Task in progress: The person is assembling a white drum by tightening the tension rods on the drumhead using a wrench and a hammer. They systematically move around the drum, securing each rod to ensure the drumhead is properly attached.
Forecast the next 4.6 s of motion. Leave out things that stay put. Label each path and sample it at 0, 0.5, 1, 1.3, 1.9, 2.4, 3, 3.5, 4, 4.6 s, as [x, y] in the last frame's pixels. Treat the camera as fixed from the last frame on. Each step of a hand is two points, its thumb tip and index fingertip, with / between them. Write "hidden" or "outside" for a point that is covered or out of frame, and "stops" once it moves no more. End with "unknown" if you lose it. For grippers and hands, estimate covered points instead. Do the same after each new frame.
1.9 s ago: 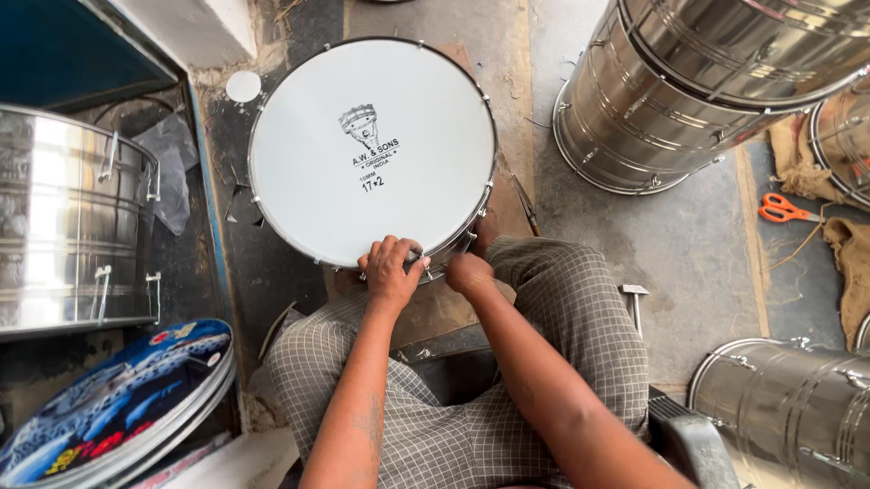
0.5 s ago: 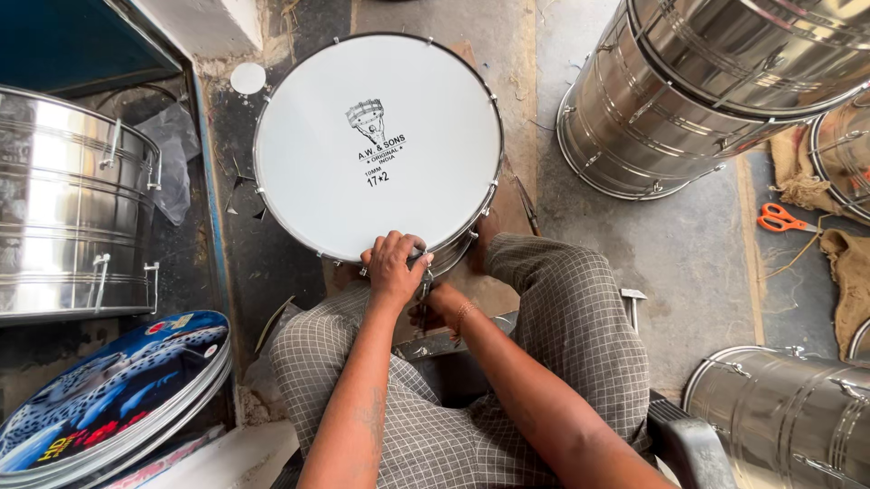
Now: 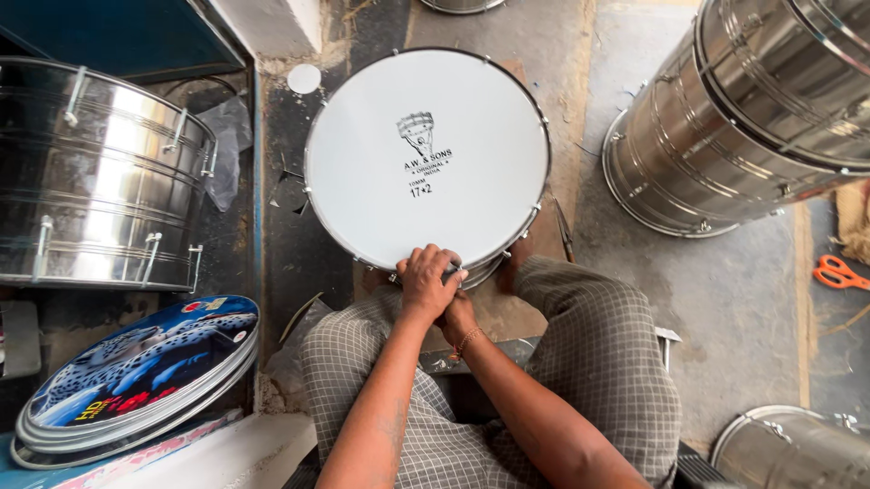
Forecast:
steel drum with white printed drumhead: [427, 164] [427, 164] [427, 164] [427, 164] [427, 164] [427, 164] [427, 164] [472, 172] [436, 168] [441, 167]
small metal hammer: [666, 348] [666, 348] [666, 348] [666, 348] [666, 348] [672, 316] [685, 314] [472, 97] [223, 127] [240, 103]
steel wrench: [473, 286] [493, 267] [493, 276] [481, 269] [481, 288] [396, 346] [383, 271] hidden hidden hidden
small dark metal wrench: [450, 270] [454, 271] [459, 263] [449, 258] [476, 288] [396, 346] [383, 271] hidden hidden hidden
left hand: [466, 274]/[456, 263] [468, 274]/[459, 264] [473, 271]/[465, 261] [466, 255]/[457, 247] [465, 245]/[475, 249] [397, 330]/[403, 339] [386, 250]/[389, 253] [378, 199]/[361, 196] [360, 206]/[343, 200] [359, 206]/[346, 200]
right hand: [443, 283]/[433, 286] [467, 289]/[473, 287] [496, 290]/[494, 287] [484, 284]/[483, 279] [490, 260]/[491, 253] [656, 310]/[671, 308] [671, 313]/[674, 314] [527, 135]/[520, 114] [290, 123]/[273, 129] [327, 104]/[307, 92]

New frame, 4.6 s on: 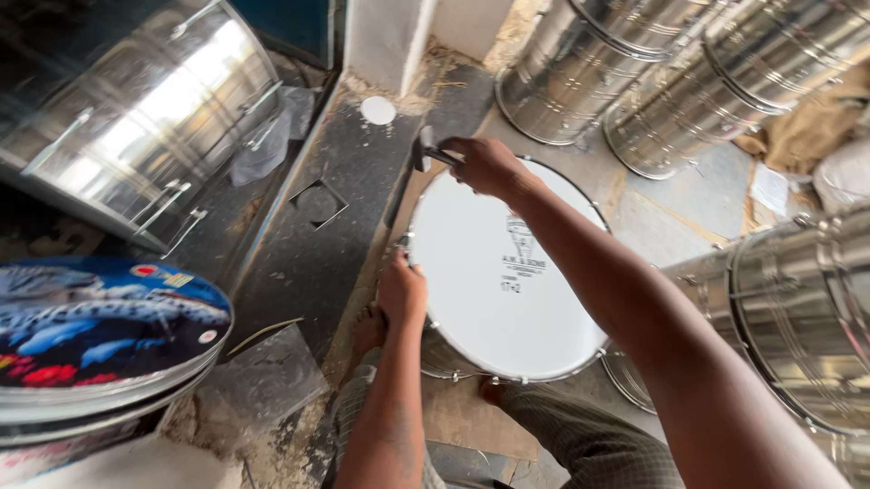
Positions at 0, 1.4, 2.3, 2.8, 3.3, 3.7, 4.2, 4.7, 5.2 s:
steel drum with white printed drumhead: [510, 269] [487, 254] [485, 255] [486, 253] [478, 242] [474, 247] [485, 254] [503, 258] [517, 268]
small metal hammer: [439, 153] [657, 345] [649, 339] [645, 414] [645, 463] [650, 478] outside outside outside
steel wrench: hidden [365, 242] [364, 243] [354, 245] [341, 242] [344, 246] [374, 249] hidden hidden
small dark metal wrench: hidden [365, 242] [364, 243] [354, 245] [341, 242] [344, 246] [374, 249] [386, 251] [428, 297]
left hand: [412, 265]/[399, 251] [389, 254]/[378, 241] [390, 256]/[379, 241] [381, 256]/[368, 243] [370, 254]/[358, 240] [369, 257]/[356, 243] [396, 256]/[385, 245] [405, 258]/[387, 247] [461, 296]/[462, 295]
right hand: [457, 168]/[441, 147] [620, 340]/[617, 337] [616, 330]/[613, 325] [620, 395]/[615, 401] [617, 471]/[618, 473] [602, 406]/[600, 397] [617, 294]/[623, 279] [586, 345]/[594, 344] [586, 351]/[592, 345]

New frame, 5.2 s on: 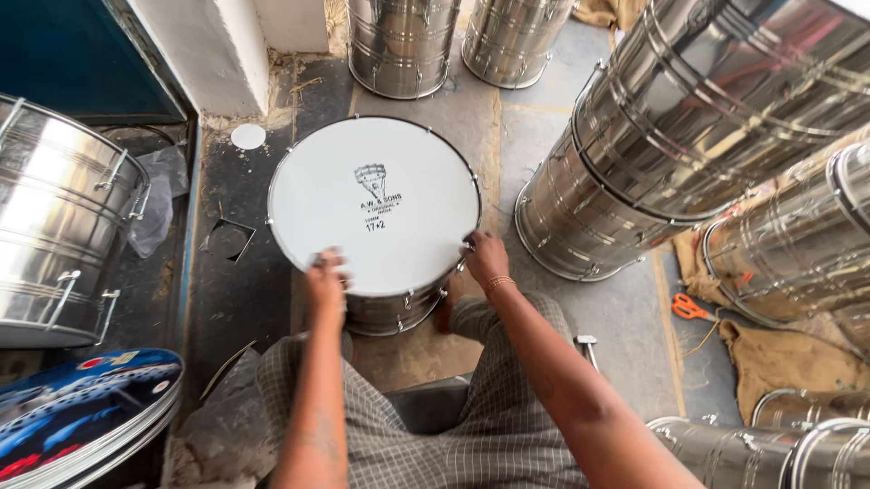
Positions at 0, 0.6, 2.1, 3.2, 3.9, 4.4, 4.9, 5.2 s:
steel drum with white printed drumhead: [374, 211] [355, 208] [355, 208] [361, 218] [349, 208] stops
steel wrench: hidden [412, 346] [428, 300] [428, 298] [404, 332] [375, 332] stops
small dark metal wrench: [311, 268] [372, 293] [378, 293] hidden [379, 298] [374, 293] stops
left hand: [329, 252]/[338, 253] [385, 293]/[374, 283] [389, 298]/[380, 289] [319, 276]/[288, 265] [390, 303]/[383, 295] [384, 305]/[374, 297] stops
right hand: [460, 248]/[463, 241] [410, 345]/[415, 345] [430, 304]/[437, 299] [417, 300]/[423, 305] [394, 325]/[395, 330] [384, 317]/[377, 324] stops

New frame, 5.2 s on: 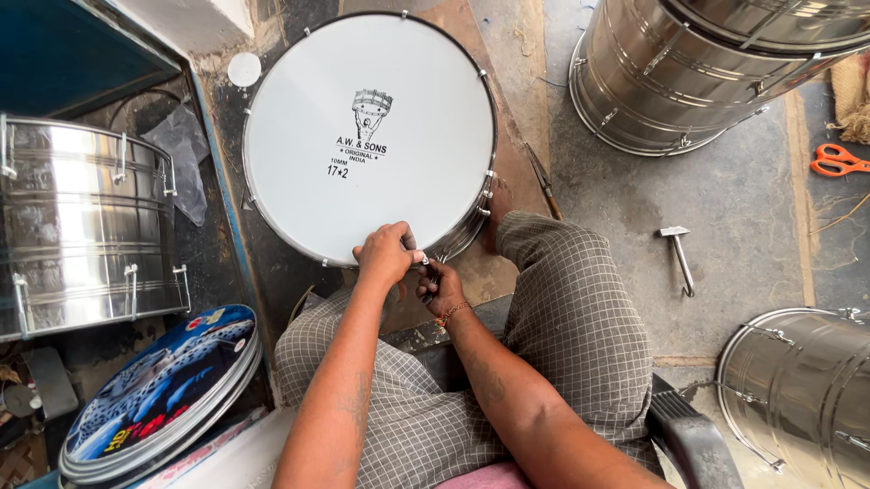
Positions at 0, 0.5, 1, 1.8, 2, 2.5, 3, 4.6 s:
steel wrench: [430, 276] [430, 275] [426, 277] [412, 293] [422, 276] hidden hidden hidden
right hand: [434, 255]/[427, 266] [433, 256]/[428, 266] [428, 257]/[427, 264] [411, 287]/[409, 283] [411, 281]/[412, 277] [447, 286]/[454, 279] [401, 273]/[402, 275] [459, 258]/[466, 255]

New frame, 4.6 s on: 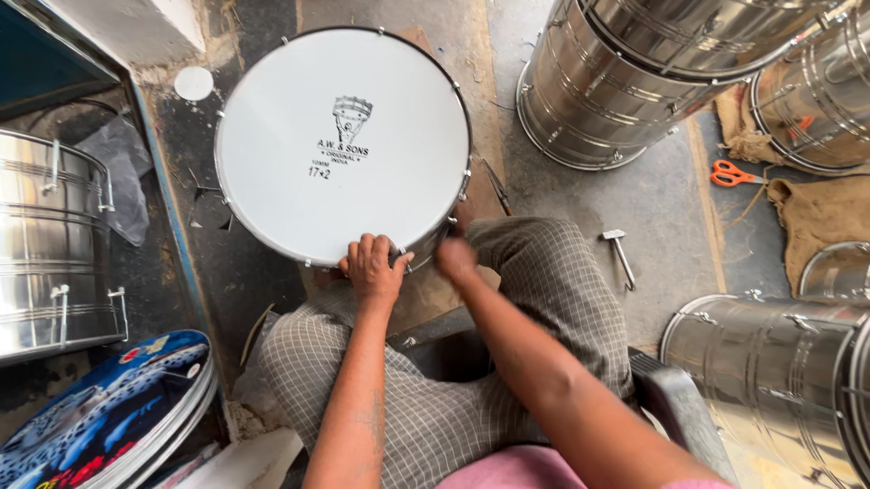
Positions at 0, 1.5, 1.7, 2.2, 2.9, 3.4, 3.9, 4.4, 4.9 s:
right hand: [436, 260]/[442, 258] [396, 285]/[391, 285] [384, 276]/[384, 278] [431, 281]/[439, 282] [417, 279]/[417, 280] [430, 291]/[427, 294] [385, 278]/[387, 278] [391, 275]/[394, 274] [433, 264]/[433, 262]

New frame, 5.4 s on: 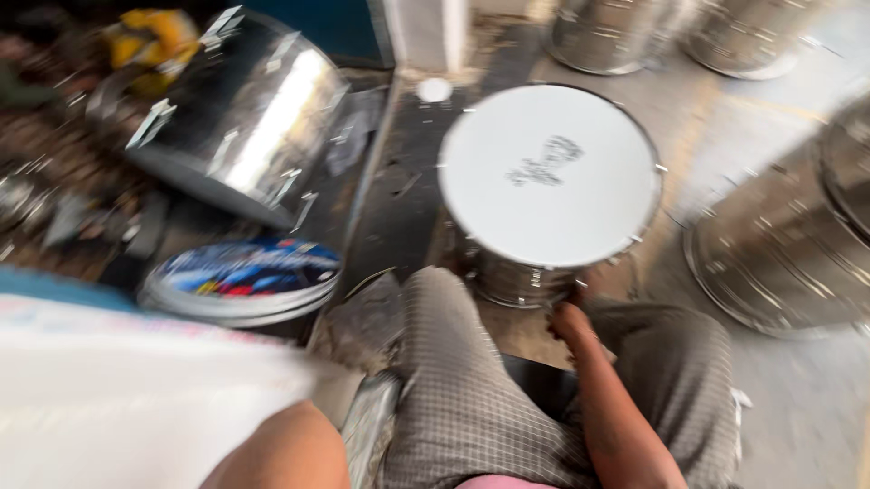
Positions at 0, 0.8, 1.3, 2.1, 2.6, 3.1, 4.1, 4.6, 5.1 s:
steel drum with white printed drumhead: [548, 183] [548, 183] [519, 201] [543, 179] stops
steel wrench: hidden [568, 310] hidden hidden [606, 292] [533, 330] [515, 324] stops
small dark metal wrench: hidden hidden hidden hidden [512, 263] [526, 279] [532, 274] [536, 275] [541, 274]
left hand: [302, 222]/[283, 223] [241, 269]/[233, 270] [447, 250]/[427, 244] [476, 220]/[460, 211] [524, 259]/[516, 245] [539, 288]/[532, 275] [538, 291]/[532, 273] [544, 290]/[537, 276] [546, 294]/[539, 278]
right hand: [545, 314]/[547, 321] [574, 319]/[573, 320] [631, 230]/[644, 232] [608, 255]/[607, 262] [598, 299]/[595, 295] [530, 329]/[530, 324] [526, 293]/[521, 293] [535, 297]/[526, 300] [532, 294]/[527, 301]

